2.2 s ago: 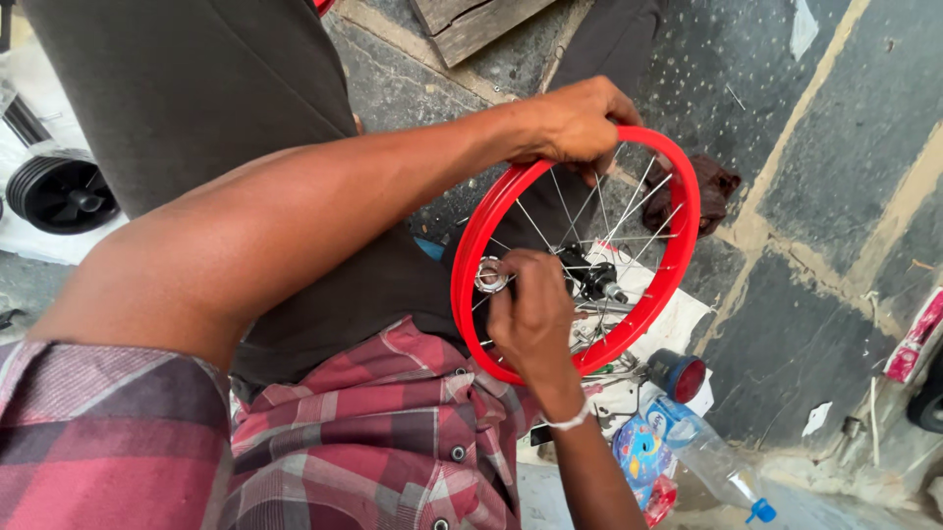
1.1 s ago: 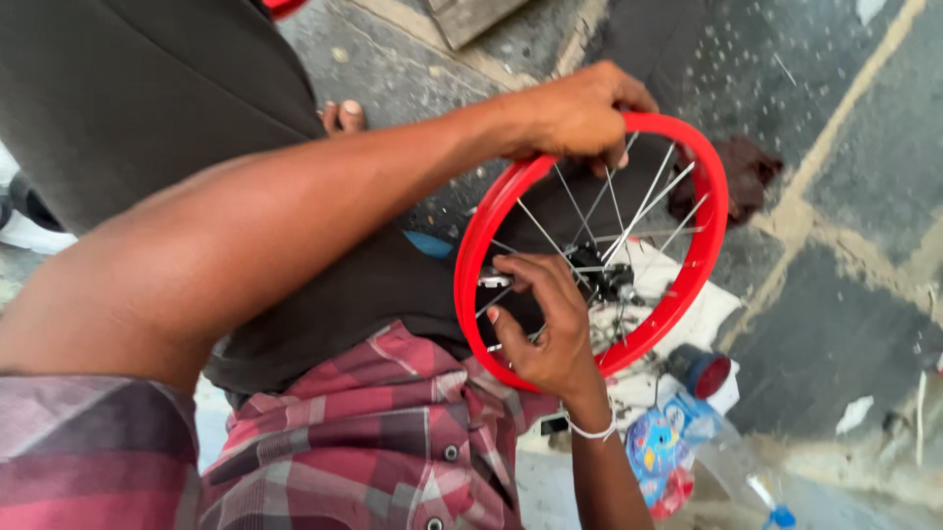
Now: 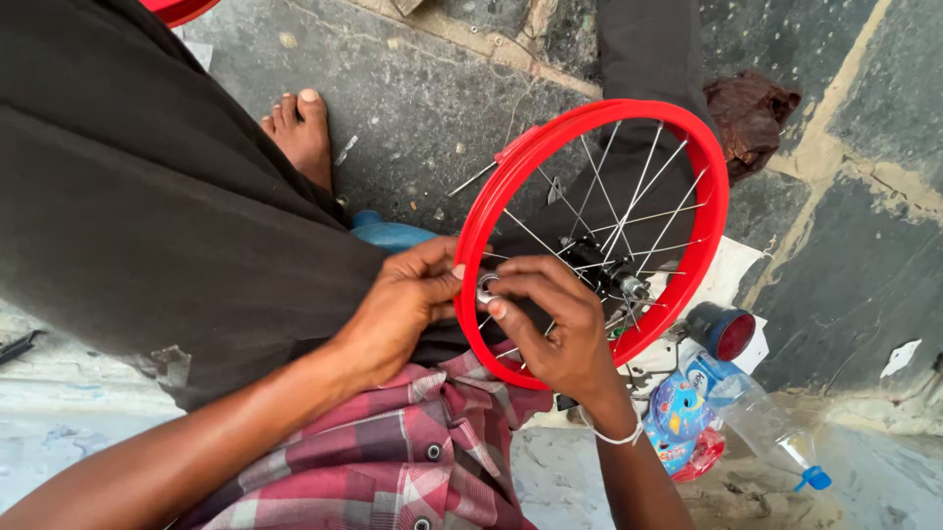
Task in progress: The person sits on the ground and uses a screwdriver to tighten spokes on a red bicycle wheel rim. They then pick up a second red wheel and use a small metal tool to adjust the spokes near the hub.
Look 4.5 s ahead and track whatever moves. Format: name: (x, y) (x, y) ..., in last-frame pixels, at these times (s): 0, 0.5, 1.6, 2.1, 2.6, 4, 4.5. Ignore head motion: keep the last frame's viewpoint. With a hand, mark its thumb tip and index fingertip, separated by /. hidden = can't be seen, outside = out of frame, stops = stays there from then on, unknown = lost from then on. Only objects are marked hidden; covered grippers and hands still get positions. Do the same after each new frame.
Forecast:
red spoked bicycle wheel: (592, 244) (600, 249) (600, 246) (631, 200) (632, 190) (587, 260) (588, 258)
round metal spoke wrench: (488, 289) (506, 294) (402, 203) (402, 203) (356, 195) (531, 259) (525, 256)
left hand: (465, 270)/(485, 257) (480, 293)/(495, 241) (470, 282)/(481, 231) (526, 171)/(561, 101) (526, 152)/(542, 93) (461, 231)/(470, 203) (457, 230)/(468, 209)
right hand: (498, 303)/(499, 282) (517, 289)/(516, 265) (498, 292)/(496, 274) (497, 305)/(496, 290) (426, 229)/(434, 229) (515, 277)/(534, 260) (511, 275)/(529, 254)

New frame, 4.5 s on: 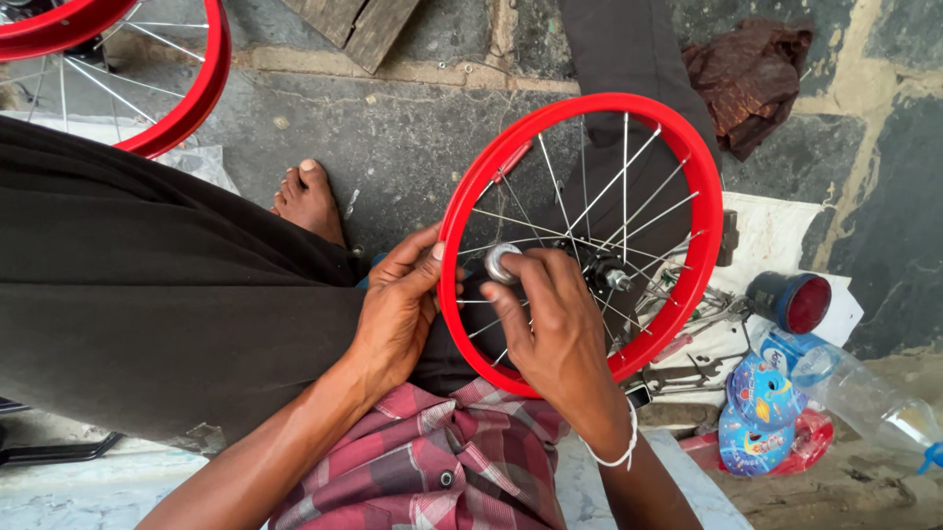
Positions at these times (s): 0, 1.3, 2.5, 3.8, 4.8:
red spoked bicycle wheel: (581, 246) (574, 247) (569, 238) (558, 235) (563, 250)
round metal spoke wrench: (504, 264) (472, 258) (498, 232) (464, 279) (481, 283)
left hand: (441, 251)/(451, 226) (443, 252)/(459, 244) (444, 287)/(445, 239) (440, 271)/(457, 247) (447, 263)/(467, 236)
right hand: (492, 286)/(506, 261) (480, 277)/(480, 243) (487, 254)/(500, 235) (476, 301)/(471, 267) (486, 288)/(483, 244)

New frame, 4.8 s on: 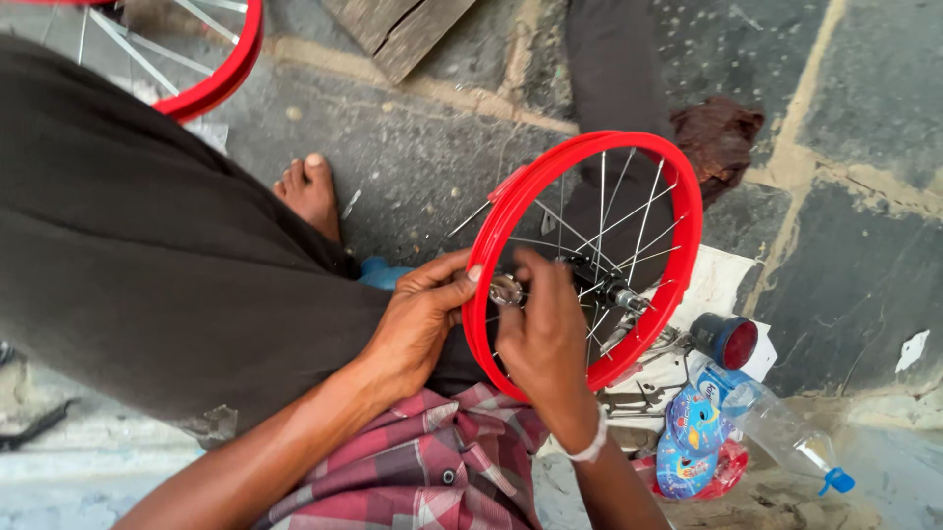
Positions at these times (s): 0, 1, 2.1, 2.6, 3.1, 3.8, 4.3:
red spoked bicycle wheel: (582, 268) (571, 271) (575, 279) (573, 277) (573, 279) (562, 279) (559, 275)
round metal spoke wrench: (505, 290) (478, 294) (489, 288) (485, 292) (479, 290) (476, 279) (493, 279)
left hand: (475, 269)/(493, 246) (441, 287)/(457, 267) (445, 290)/(460, 279) (443, 292)/(458, 282) (445, 290)/(459, 286) (438, 303)/(449, 271) (443, 275)/(457, 244)
right hand: (508, 296)/(513, 254) (483, 309)/(494, 276) (491, 318)/(504, 271) (485, 312)/(493, 279) (487, 311)/(491, 283) (475, 291)/(485, 272) (486, 296)/(499, 268)

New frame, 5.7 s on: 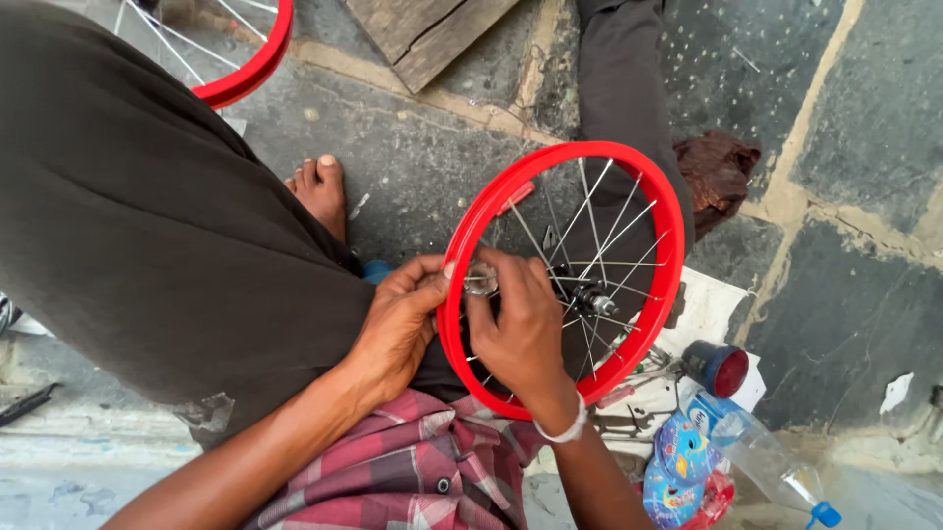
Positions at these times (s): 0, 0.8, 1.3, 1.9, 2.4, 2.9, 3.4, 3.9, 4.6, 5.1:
round metal spoke wrench: (479, 280) (482, 271) (471, 271) (472, 279) (480, 280) (484, 277) (502, 258) (488, 302) (477, 303) (481, 305)
left hand: (450, 274)/(459, 268) (444, 271)/(447, 225) (441, 277)/(442, 229) (442, 273)/(455, 269) (447, 276)/(457, 273) (445, 269)/(455, 274) (452, 292)/(458, 250) stops
right hand: (480, 289)/(485, 254) (475, 283)/(486, 254) (475, 286)/(478, 251) (477, 295)/(481, 252) (477, 302)/(479, 265) (475, 298)/(479, 257) (498, 265)/(509, 253) (487, 318)/(500, 282) (478, 327)/(492, 286) (480, 324)/(490, 286)

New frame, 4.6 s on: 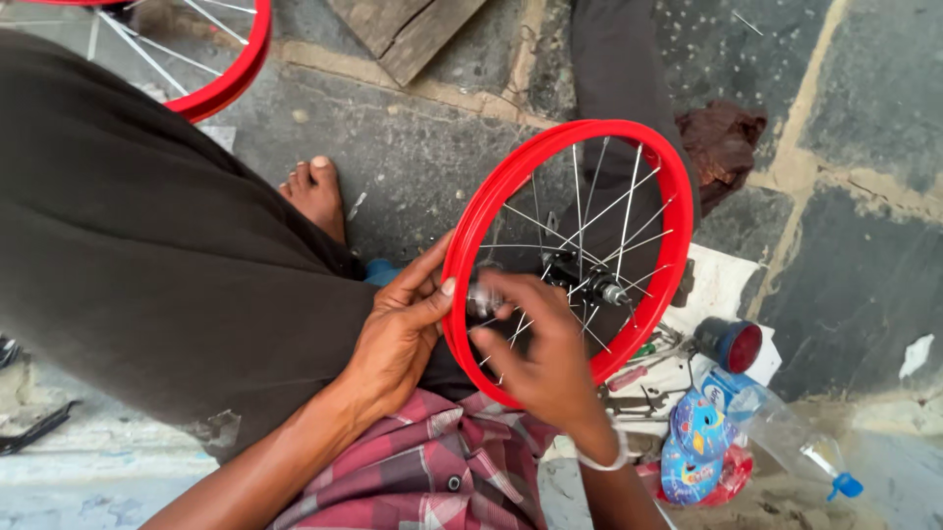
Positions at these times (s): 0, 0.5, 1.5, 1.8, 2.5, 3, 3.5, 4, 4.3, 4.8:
round metal spoke wrench: (483, 299) (488, 301) (483, 299) (546, 254) (497, 281) (484, 276) stops
left hand: (456, 291)/(459, 238) (458, 293)/(461, 238) (458, 287)/(461, 231) (434, 281)/(445, 247) (439, 269)/(455, 244) (445, 271)/(456, 268) (447, 271)/(462, 271) (447, 273)/(463, 277) (445, 274)/(458, 270) (446, 273)/(457, 273)
right hand: (486, 323)/(498, 281) (487, 320)/(496, 280) (478, 314)/(488, 281) (533, 265)/(551, 256) (484, 297)/(511, 270) (489, 284)/(493, 257) (483, 277)/(481, 265) (481, 303)/(494, 253) (490, 295)/(497, 274) (485, 293)/(495, 266)

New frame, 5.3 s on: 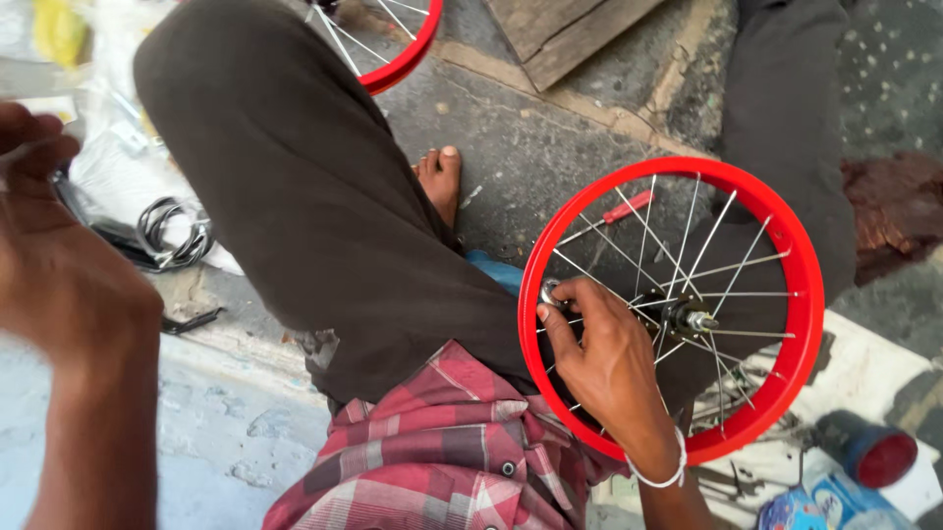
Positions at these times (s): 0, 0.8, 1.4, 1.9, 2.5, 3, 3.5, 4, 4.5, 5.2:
red spoked bicycle wheel: (670, 311) (660, 309) (666, 302) (653, 298) (653, 302) (652, 298) (652, 295) (647, 289) (527, 41) (359, 30)
round metal spoke wrench: (551, 293) (543, 295) (570, 284) (556, 279) (559, 282) (572, 266) (585, 284) (495, 249) hidden hidden
left hand: (254, 199)/(241, 173) (193, 223)/(209, 230) (543, 281)/(559, 269) (529, 271)/(541, 266) (531, 271)/(545, 273) (535, 288)/(546, 253) (539, 262)/(558, 237) (537, 253)/(555, 229) (291, 105)/(304, 35) (221, 108)/(228, 85)
right hand: (541, 310)/(559, 297) (538, 312)/(554, 303) (566, 303)/(578, 287) (560, 300)/(577, 283) (555, 286)/(577, 262) (571, 262)/(582, 255) (589, 286)/(600, 268) (571, 377)/(580, 361) (531, 303)/(531, 294) (539, 279)/(520, 268)

